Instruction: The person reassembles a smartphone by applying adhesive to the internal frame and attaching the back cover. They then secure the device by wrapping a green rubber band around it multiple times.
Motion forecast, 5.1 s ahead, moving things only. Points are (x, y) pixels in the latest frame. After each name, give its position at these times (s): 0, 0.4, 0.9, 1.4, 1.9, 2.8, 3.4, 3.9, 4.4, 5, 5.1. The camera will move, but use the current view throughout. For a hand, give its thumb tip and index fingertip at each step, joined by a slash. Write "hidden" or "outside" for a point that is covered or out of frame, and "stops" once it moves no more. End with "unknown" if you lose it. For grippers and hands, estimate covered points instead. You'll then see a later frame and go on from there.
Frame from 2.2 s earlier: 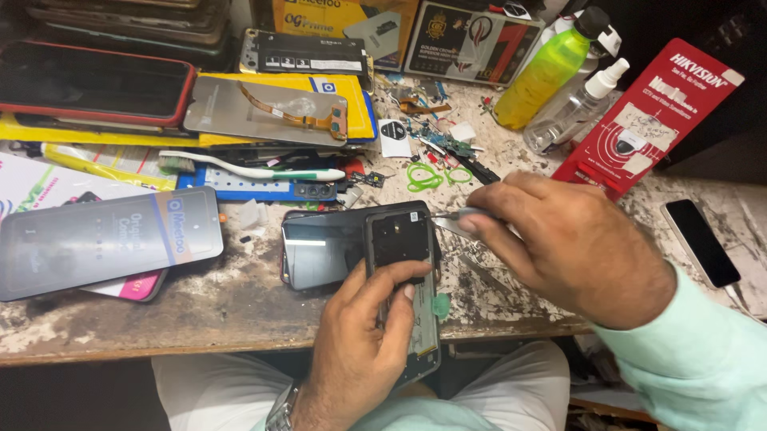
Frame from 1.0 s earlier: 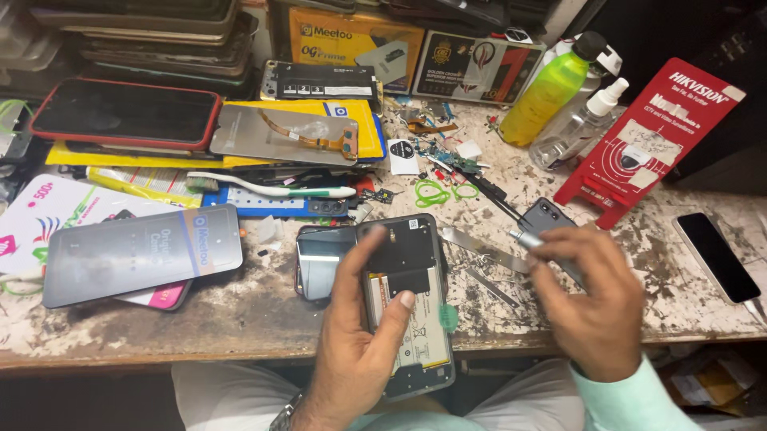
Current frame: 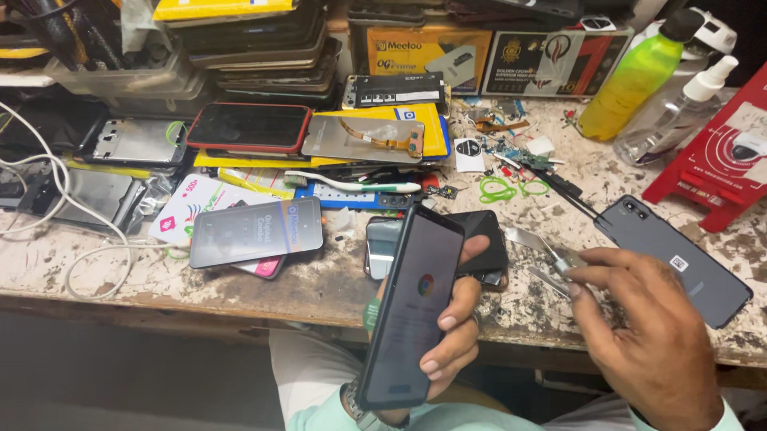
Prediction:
smartphone with exposed battery: (412, 306) (409, 289) (427, 292) (428, 292) (430, 282) (420, 292) (429, 287) (426, 285) (420, 290) (430, 290) (425, 282)
left hand: (412, 260)/(481, 239) (406, 260)/(457, 223) (438, 252)/(481, 231) (445, 252)/(490, 218) (427, 239)/(489, 227) (441, 245)/(485, 218) (441, 243)/(486, 230) (442, 242)/(487, 222) (440, 240)/(488, 206) (454, 248)/(494, 211) (448, 240)/(488, 202)
right hand: (580, 294)/(580, 275) (491, 420)/(496, 391) (431, 430)/(436, 350) (438, 421)/(437, 364) (443, 427)/(444, 381) (443, 422)/(440, 395) outside/(433, 393) (448, 425)/(451, 392) (446, 411)/(450, 385) (430, 425)/(424, 389) (437, 411)/(435, 373)

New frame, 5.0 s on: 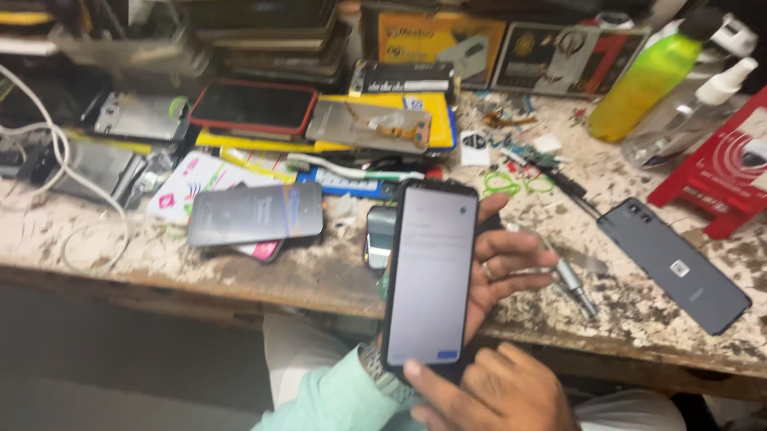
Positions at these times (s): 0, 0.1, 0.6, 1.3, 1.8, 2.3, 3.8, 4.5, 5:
smartphone with exposed battery: (430, 275) (426, 267) (445, 287) (438, 298) (446, 301) (436, 290) (455, 290) stops
left hand: (457, 233)/(500, 198) (451, 225)/(493, 189) (413, 247)/(479, 203) (327, 229)/(444, 213) (353, 224)/(457, 215) (360, 190)/(457, 199) (377, 182)/(481, 196) (378, 187)/(482, 195) (378, 188)/(481, 197)
right hand: (424, 409)/(420, 373) (431, 396)/(432, 358) (442, 397)/(479, 285) (437, 367)/(502, 274) (437, 368)/(501, 264) (455, 393)/(470, 263) (432, 366)/(505, 254) (438, 357)/(511, 256) (439, 355)/(507, 257)

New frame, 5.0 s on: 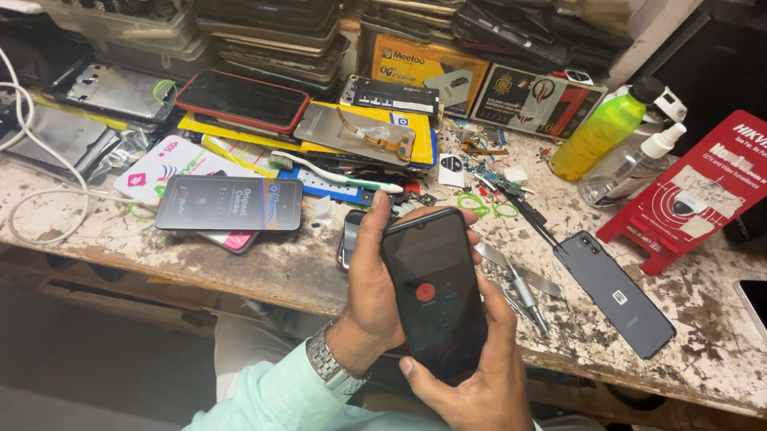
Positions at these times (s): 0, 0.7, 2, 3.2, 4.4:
right hand: (409, 359)/(480, 271) (433, 379)/(516, 278) (456, 347)/(498, 273) (414, 364)/(496, 272) (424, 370)/(494, 287)

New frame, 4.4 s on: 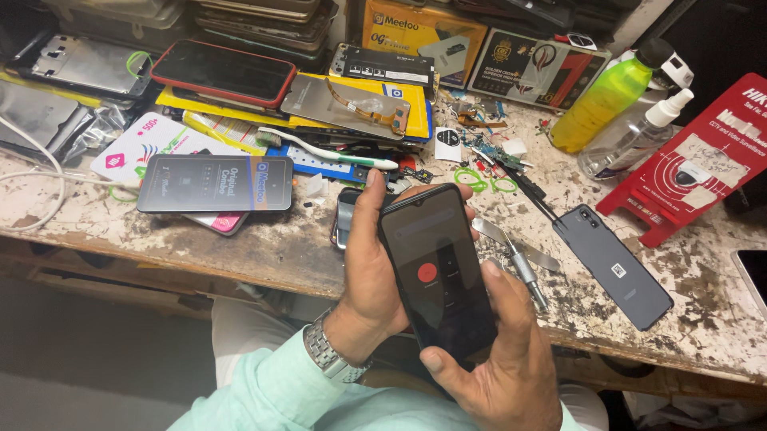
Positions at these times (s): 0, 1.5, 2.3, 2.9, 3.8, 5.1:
smartphone with exposed battery: (439, 274) (443, 272) (427, 262) (449, 278) (447, 286) (447, 300)
left hand: (368, 175)/(464, 190) (379, 156)/(481, 185) (428, 248)/(450, 208) (471, 281)/(482, 249) (464, 303)/(442, 237) (457, 321)/(425, 223)
right hand: (422, 352)/(496, 265) (468, 341)/(462, 284) (486, 334)/(503, 300) (485, 303)/(492, 287) (486, 301)/(488, 265) (504, 280)/(515, 245)

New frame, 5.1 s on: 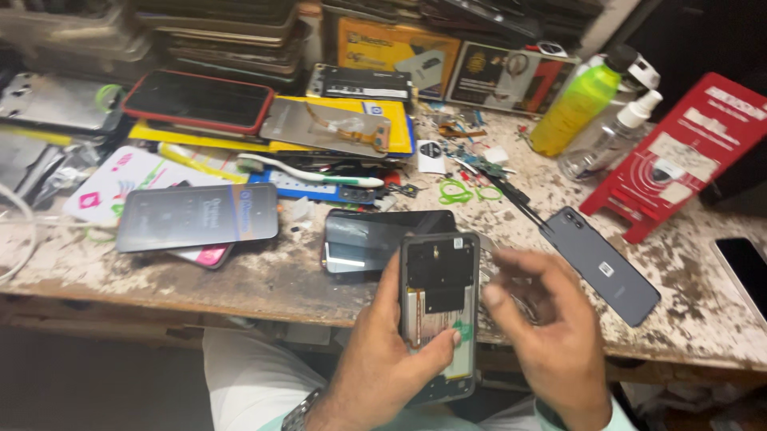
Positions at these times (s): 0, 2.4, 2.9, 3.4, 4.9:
smartphone with exposed battery: (439, 317) hidden hidden (463, 296) (422, 277)
silver precision screwdriver: (508, 274) (508, 274) (508, 274) (508, 274) (559, 240)
right hand: (493, 292)/(500, 257) (472, 120)/(468, 115) (454, 116)/(455, 112) (475, 133)/(482, 131) (546, 246)/(539, 224)

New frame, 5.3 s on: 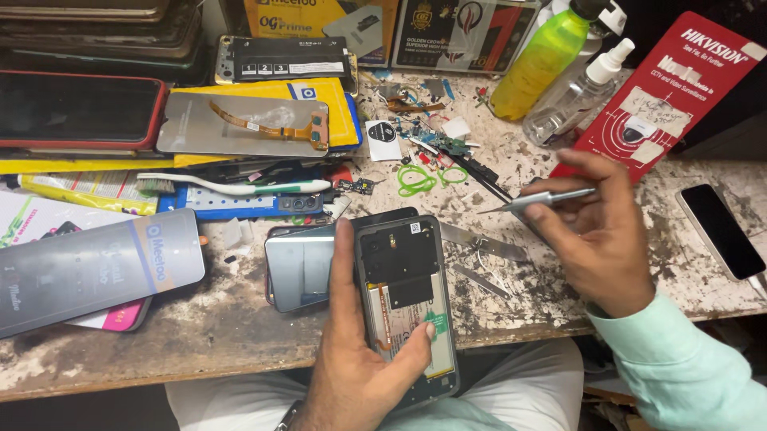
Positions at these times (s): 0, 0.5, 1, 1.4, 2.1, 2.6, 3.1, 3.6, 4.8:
smartphone with exposed battery: (406, 311) (411, 312) (400, 321) (405, 322) (404, 319) (405, 321) (405, 321) (404, 321) (410, 334)
silver precision screwdriver: (539, 200) (528, 207) (544, 225) (506, 301) (494, 307) (494, 311) (496, 309) (496, 312) (432, 263)
left hand: (421, 333)/(336, 226) (422, 335)/(363, 232) (423, 327)/(360, 233) (413, 308)/(420, 293) (404, 304)/(414, 297) (404, 304)/(414, 299) (405, 304)/(415, 299) (405, 304)/(415, 299) (410, 334)/(426, 284)
right hand: (532, 209)/(555, 161) (523, 215)/(540, 171) (537, 237)/(573, 185) (502, 318)/(551, 272) (494, 327)/(533, 291) (494, 330)/(527, 295) (495, 329)/(527, 297) (494, 331)/(523, 305) (446, 289)/(455, 270)

